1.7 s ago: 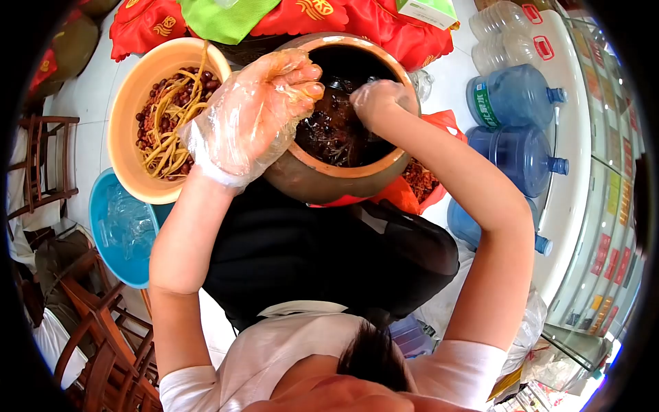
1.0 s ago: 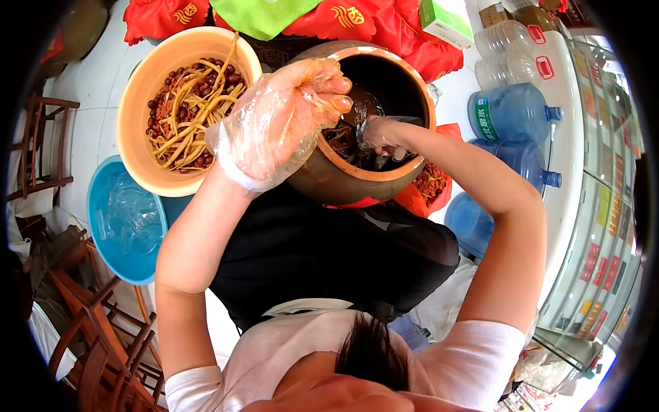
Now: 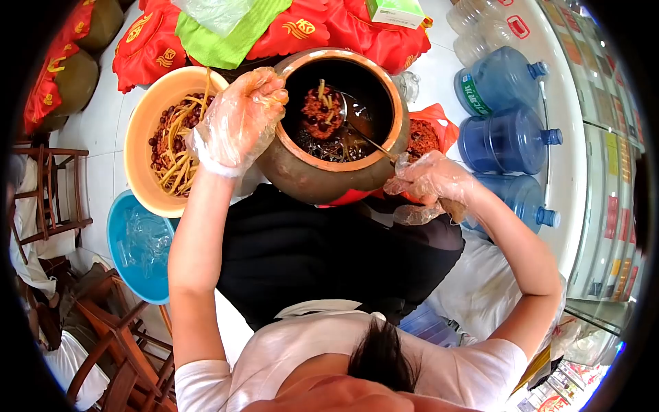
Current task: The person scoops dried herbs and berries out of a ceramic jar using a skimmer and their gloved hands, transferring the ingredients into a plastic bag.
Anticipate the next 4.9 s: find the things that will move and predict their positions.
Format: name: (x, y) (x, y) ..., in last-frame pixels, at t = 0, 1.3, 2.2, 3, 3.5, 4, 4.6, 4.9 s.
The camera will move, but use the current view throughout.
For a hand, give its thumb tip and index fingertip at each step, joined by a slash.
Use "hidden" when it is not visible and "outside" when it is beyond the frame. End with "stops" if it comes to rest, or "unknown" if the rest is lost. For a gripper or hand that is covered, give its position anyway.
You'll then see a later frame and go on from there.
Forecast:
metal skimmer with wooden handle: (373, 143) (358, 124) (353, 125) (346, 128) (357, 131) (397, 165) (408, 173) (416, 178)
bunch of long yellow herb roots: hidden hidden hidden hidden (310, 99) (346, 87) (339, 98) (321, 99)
left hand: (254, 74)/(272, 74) (276, 92)/(286, 80) (260, 77)/(277, 78) (256, 71)/(269, 71) (257, 84)/(262, 72) (336, 106)/(326, 106) (354, 91)/(335, 86) (325, 83)/(329, 83)
right hand: (402, 174)/(411, 191) (369, 131)/(373, 129) (351, 137)/(352, 134) (332, 114)/(338, 123) (390, 151)/(381, 165) (425, 195)/(416, 204) (425, 205)/(421, 222) (428, 203)/(428, 224)

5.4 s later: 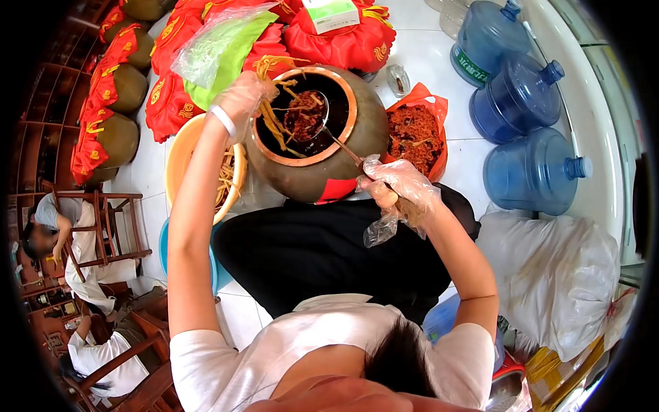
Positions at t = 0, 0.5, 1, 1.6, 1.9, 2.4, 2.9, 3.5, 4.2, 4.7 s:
metal skimmer with wooden handle: (344, 147) (343, 147) (336, 145) (322, 144) (325, 141) (326, 134) (325, 133) (336, 125) (332, 128) (327, 132)
bunch of long yellow herb roots: (271, 103) (279, 93) (256, 76) (118, 140) (205, 170) hidden hidden hidden hidden hidden
single thin yellow herb root: hidden hidden hidden hidden hidden hidden hidden hidden (258, 107) (235, 124)
left hand: (272, 96)/(270, 94) (278, 75)/(277, 75) (251, 65)/(260, 68) (107, 131)/(121, 127) (188, 157)/(186, 158) (234, 113)/(239, 109) (293, 126)/(289, 124) (296, 117)/(294, 112) (241, 101)/(245, 103) (215, 125)/(225, 120)
right hand: (369, 169)/(375, 188) (367, 168)/(375, 187) (362, 164)/(363, 183) (356, 156)/(354, 171) (355, 157)/(355, 173) (363, 150)/(362, 170) (366, 157)/(363, 175) (370, 152)/(363, 167) (366, 150)/(365, 165) (362, 152)/(360, 167)

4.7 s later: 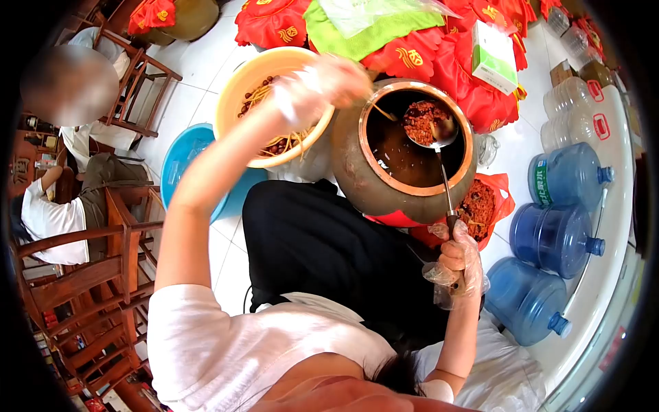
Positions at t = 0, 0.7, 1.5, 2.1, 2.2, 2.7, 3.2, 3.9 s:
metal skimmer with wooden handle: (445, 182) (464, 204) (458, 210) (444, 208) (443, 207) (445, 205) (446, 206) (430, 205)
single thin yellow herb root: (379, 109) (506, 155) hidden hidden hidden hidden hidden hidden
left hand: (359, 92)/(369, 94) (496, 161)/(491, 162) (443, 99)/(438, 104) (442, 126)/(421, 106) (445, 128)/(418, 107) (413, 118)/(415, 106) (419, 114)/(418, 108) (418, 154)/(414, 115)
right hand: (460, 224)/(449, 234) (457, 232)/(447, 249) (457, 243)/(442, 257) (452, 249)/(444, 268) (448, 249)/(442, 269) (451, 248)/(442, 269) (453, 244)/(443, 265) (450, 245)/(438, 255)

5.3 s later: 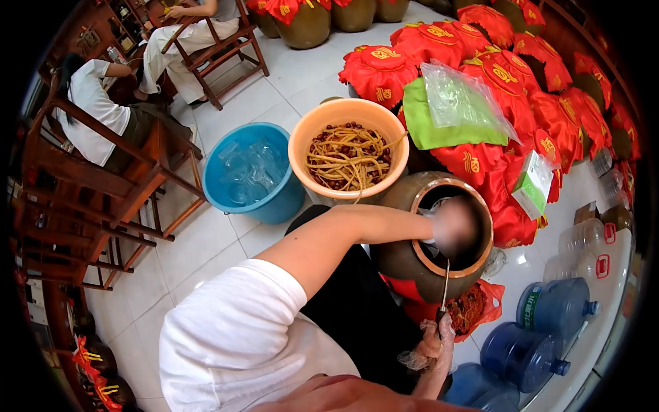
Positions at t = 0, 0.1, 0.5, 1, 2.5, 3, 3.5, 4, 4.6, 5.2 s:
left hand: (458, 238)/(463, 233) (463, 240)/(464, 237) (464, 238)/(466, 235) (462, 234)/(463, 229) (463, 211)/(464, 211) (470, 231)/(476, 216) (464, 241)/(469, 235) (461, 243)/(459, 233) (452, 238)/(453, 233) (463, 233)/(462, 231)

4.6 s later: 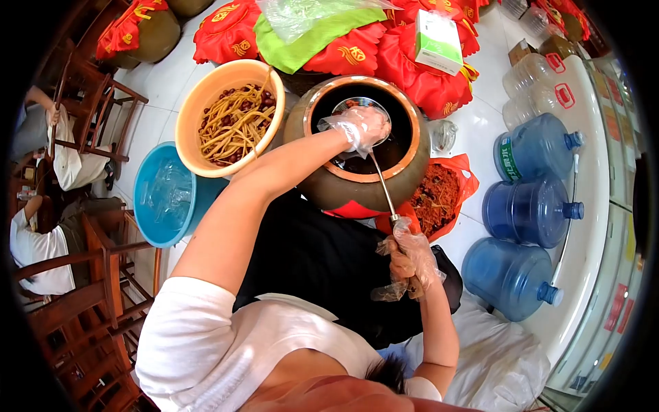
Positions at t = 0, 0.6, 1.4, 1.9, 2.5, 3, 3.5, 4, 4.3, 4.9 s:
metal skimmer with wooden handle: (382, 181) (381, 183) (383, 184) (378, 186) (374, 188) (385, 182) (395, 187) (390, 184) (392, 185) (403, 196)
left hand: (374, 137)/(372, 131) (381, 126)/(380, 124) (354, 127)/(351, 121) (356, 149)/(356, 120) (351, 141)/(366, 118) (366, 140)/(379, 119) (367, 144)/(374, 123) (368, 144)/(367, 128) (367, 146)/(371, 125) (385, 140)/(387, 109)

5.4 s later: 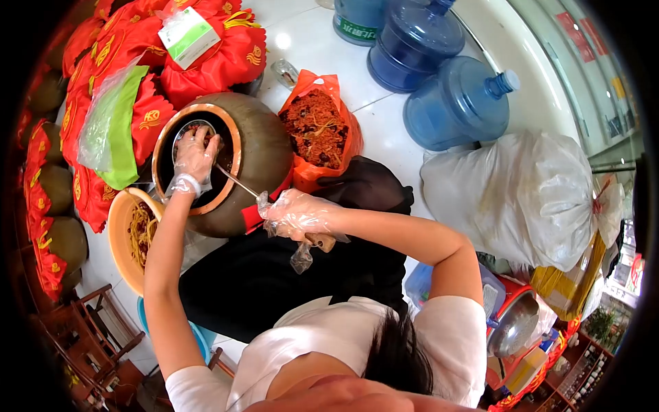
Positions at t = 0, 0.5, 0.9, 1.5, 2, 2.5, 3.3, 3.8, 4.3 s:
left hand: (214, 139)/(205, 128) (208, 136)/(206, 136) (206, 136)/(204, 136) (206, 138)/(202, 140) (173, 143)/(174, 134) (171, 136)/(177, 130) (195, 150)/(186, 138) (205, 140)/(198, 137) (202, 139)/(201, 145)

